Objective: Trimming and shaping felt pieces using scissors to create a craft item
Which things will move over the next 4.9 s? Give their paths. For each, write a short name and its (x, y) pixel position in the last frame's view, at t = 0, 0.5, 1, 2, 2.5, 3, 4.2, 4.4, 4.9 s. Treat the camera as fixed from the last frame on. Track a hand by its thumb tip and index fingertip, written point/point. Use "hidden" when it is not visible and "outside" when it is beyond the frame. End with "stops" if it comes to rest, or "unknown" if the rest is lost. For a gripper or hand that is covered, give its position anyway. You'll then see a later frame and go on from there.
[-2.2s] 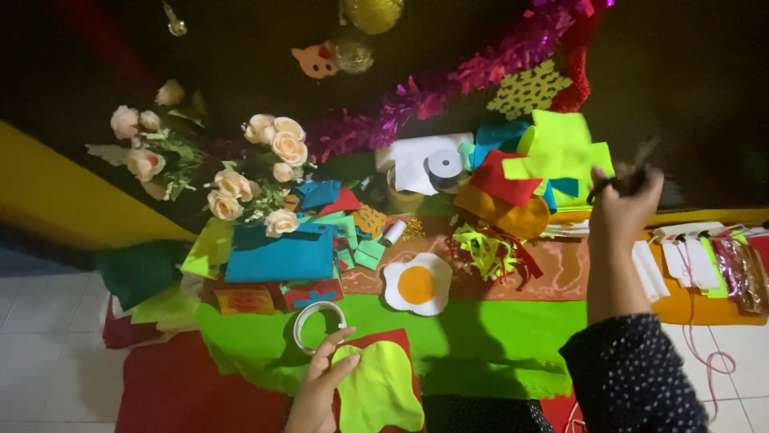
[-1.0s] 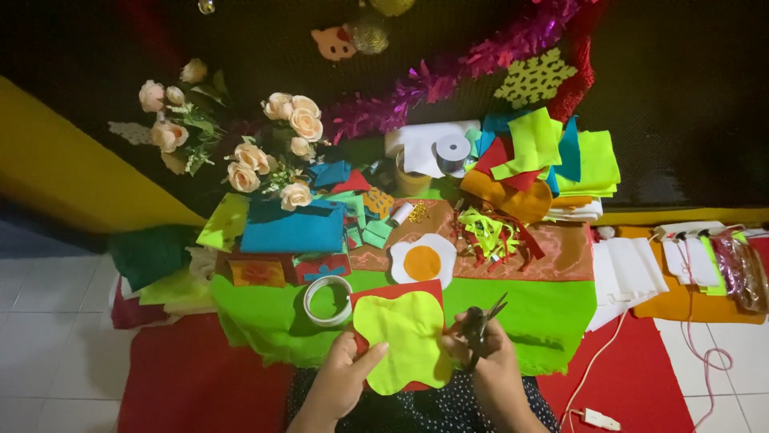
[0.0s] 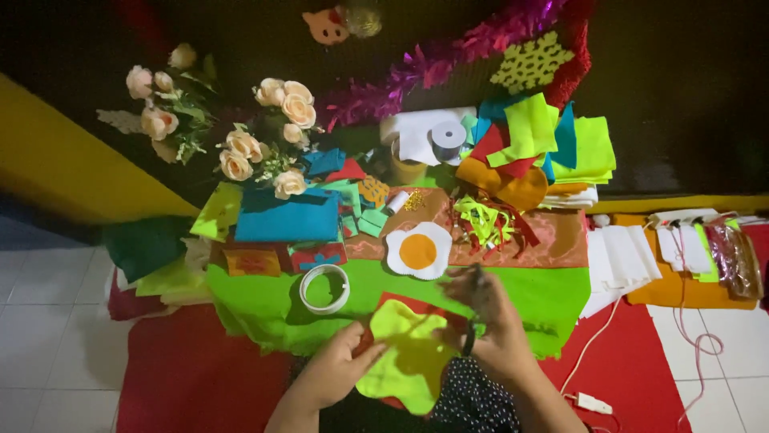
black-handled scissors: (473, 307) (478, 301) (473, 298) (496, 281) (499, 278) (500, 282) (488, 285) (479, 288) (494, 294)
wavy lime felt shape layered on red felt: (408, 354) (403, 328) (398, 322) (395, 293) (389, 297) (383, 296) (389, 309) (392, 314) (381, 296)
left hand: (382, 352)/(385, 341) (370, 341)/(367, 312) (376, 341)/(371, 313) (392, 327)/(391, 292) (381, 332)/(383, 298) (374, 333)/(376, 297) (366, 322)/(378, 291) (368, 329)/(380, 304) (390, 333)/(392, 309)
right hand: (435, 335)/(452, 281) (447, 312)/(458, 288) (445, 310)/(455, 298) (457, 290)/(475, 277) (460, 289)/(478, 271) (460, 291)/(476, 269) (453, 300)/(466, 269) (449, 305)/(459, 277) (454, 303)/(473, 269)

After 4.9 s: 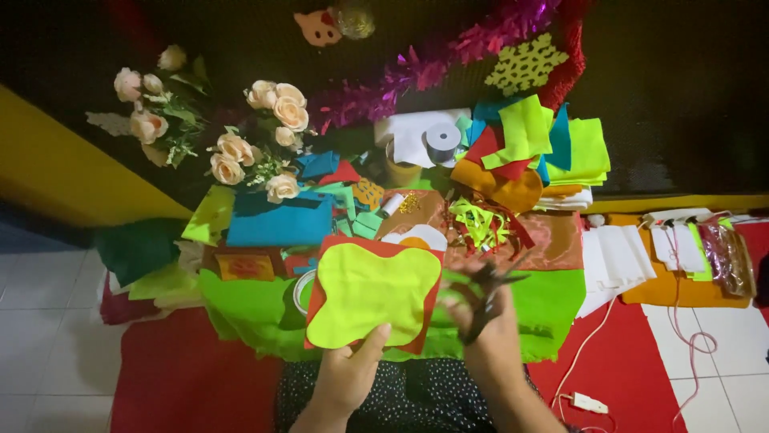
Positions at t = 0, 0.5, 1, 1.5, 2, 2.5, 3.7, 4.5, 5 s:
black-handled scissors: (487, 292) (467, 302) (478, 281) (470, 299) (472, 310) (449, 358) (480, 308) (474, 313) (468, 347)
wavy lime felt shape layered on red felt: (374, 296) (367, 288) (399, 331) (388, 322) (376, 331) (378, 334) (396, 334) (415, 365) (386, 379)
left hand: (383, 333)/(385, 308) (386, 326)/(385, 306) (347, 340)/(370, 311) (376, 323)/(378, 306) (361, 326)/(365, 300) (363, 325)/(370, 300) (368, 328)/(376, 289) (388, 358)/(410, 355) (368, 358)/(408, 345)
right hand: (446, 302)/(466, 267) (424, 319)/(446, 269) (449, 309)/(454, 255) (437, 315)/(448, 274) (441, 330)/(442, 307) (425, 370)/(410, 344) (430, 320)/(450, 315) (426, 342)/(440, 329) (443, 377)/(448, 355)

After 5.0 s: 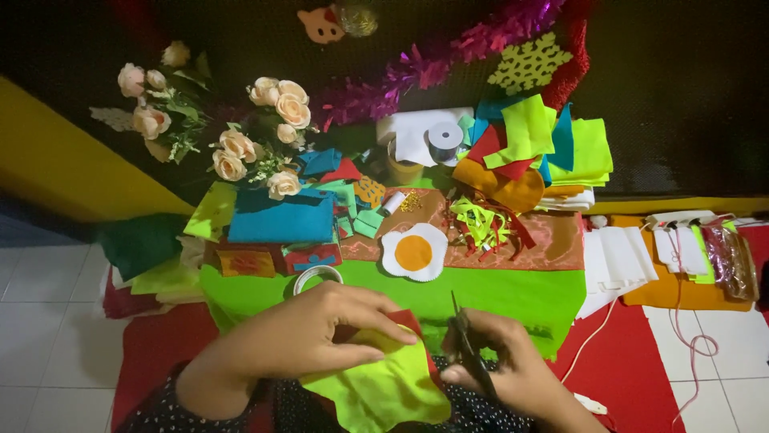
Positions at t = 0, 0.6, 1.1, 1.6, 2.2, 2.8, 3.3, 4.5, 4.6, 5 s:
black-handled scissors: (467, 349) (459, 378) (458, 378) (460, 380) (458, 377) (459, 380) (460, 385) (468, 389) (470, 390) (476, 390)
wavy lime felt shape layered on red felt: (384, 380) (385, 378) (386, 379) (386, 378) (381, 380) (377, 387) (374, 392) (369, 401) stops
left hand: (367, 359)/(408, 347) (368, 357)/(421, 321) (372, 358)/(426, 324) (373, 358)/(427, 322) (370, 361)/(428, 324) (370, 370)/(430, 335) (373, 379)/(435, 348) (370, 390)/(436, 366) stops
right hand: (441, 379)/(447, 356) (451, 427)/(464, 396) (443, 425)/(471, 398) (439, 423)/(470, 397) (440, 418)/(471, 395) (438, 421)/(484, 404) (441, 418)/(481, 410) (451, 426)/(488, 412) (454, 427)/(494, 411) outside/(494, 409)

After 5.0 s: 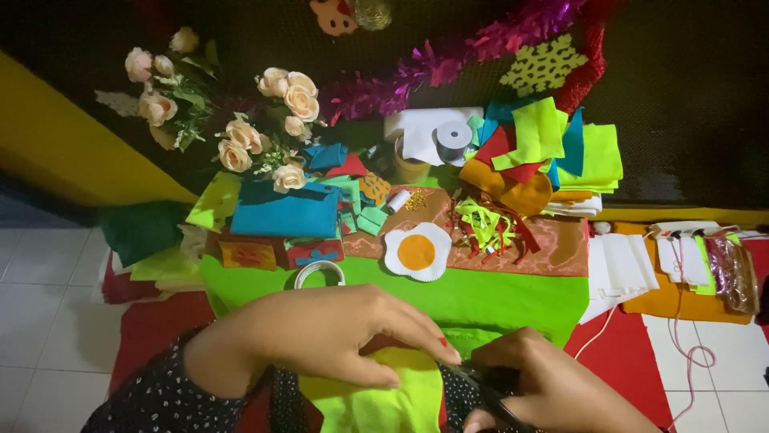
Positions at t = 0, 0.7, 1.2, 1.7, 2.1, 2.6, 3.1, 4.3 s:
black-handled scissors: (481, 387) (483, 387) (487, 385) (489, 384) (489, 382) (489, 381) (516, 377) (540, 299)
wavy lime felt shape layered on red felt: (381, 396) (383, 399) (380, 401) (382, 397) (400, 384) (389, 386) (382, 375) (404, 296)
left hand: (382, 384)/(450, 364) (386, 389)/(460, 371) (386, 387)/(460, 375) (381, 377)/(481, 331) (395, 367)/(403, 353) (398, 363)/(400, 348) (392, 350)/(390, 335) (376, 298)/(386, 273)
right hand: (461, 432)/(498, 406) (477, 422)/(497, 400) (481, 428)/(508, 396) (480, 427)/(517, 397) (478, 423)/(508, 390) (476, 423)/(516, 392) (496, 428)/(503, 377) (465, 312)/(502, 267)

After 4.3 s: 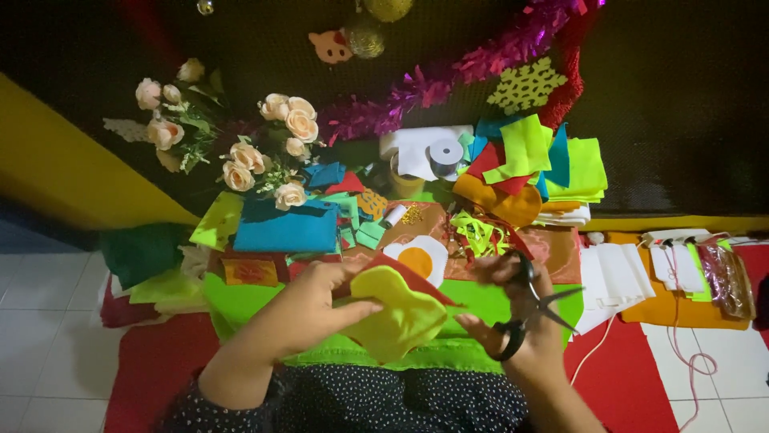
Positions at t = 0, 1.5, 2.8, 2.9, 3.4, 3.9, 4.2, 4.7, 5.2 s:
black-handled scissors: (529, 307) (497, 282) (414, 339) stops
wavy lime felt shape layered on red felt: (399, 309) (377, 256) (336, 272) stops
left hand: (371, 311)/(381, 287) (407, 303)/(396, 265) (396, 306)/(379, 293) (396, 305)/(384, 297) (398, 304)/(390, 301) (403, 309)/(390, 298) (401, 308)/(389, 298) (400, 306)/(389, 302) (399, 305)/(393, 319)
right hand: (458, 322)/(491, 277) (428, 296)/(465, 257) (386, 365)/(381, 344) (386, 364)/(382, 342) (387, 361)/(382, 340) (390, 362)/(387, 342) stops

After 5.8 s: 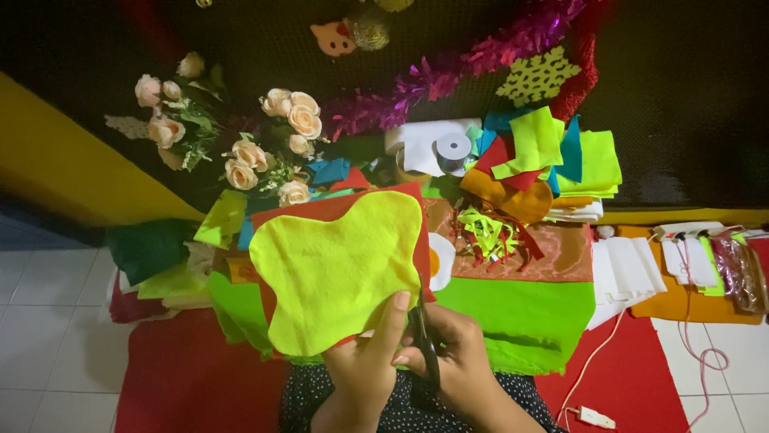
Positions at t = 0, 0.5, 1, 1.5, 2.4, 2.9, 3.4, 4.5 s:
black-handled scissors: (422, 334) (422, 336) (422, 335) (427, 339) (431, 342) (433, 345) (430, 349) (437, 345)
wavy lime felt shape layered on red felt: (339, 269) (341, 267) (341, 268) (345, 271) (350, 275) (353, 274) (345, 281) (353, 293)
left hand: (400, 305)/(378, 282) (399, 308)/(373, 281) (397, 302)/(374, 277) (401, 308)/(375, 278) (403, 313)/(379, 282) (404, 318)/(383, 288) (403, 319)/(380, 288) (410, 328)/(395, 307)
right hand: (388, 359)/(402, 342) (384, 360)/(408, 348) (386, 358)/(411, 348) (392, 360)/(412, 352) (393, 360)/(417, 353) (396, 370)/(414, 350) (395, 378)/(417, 357) (395, 374)/(406, 334)

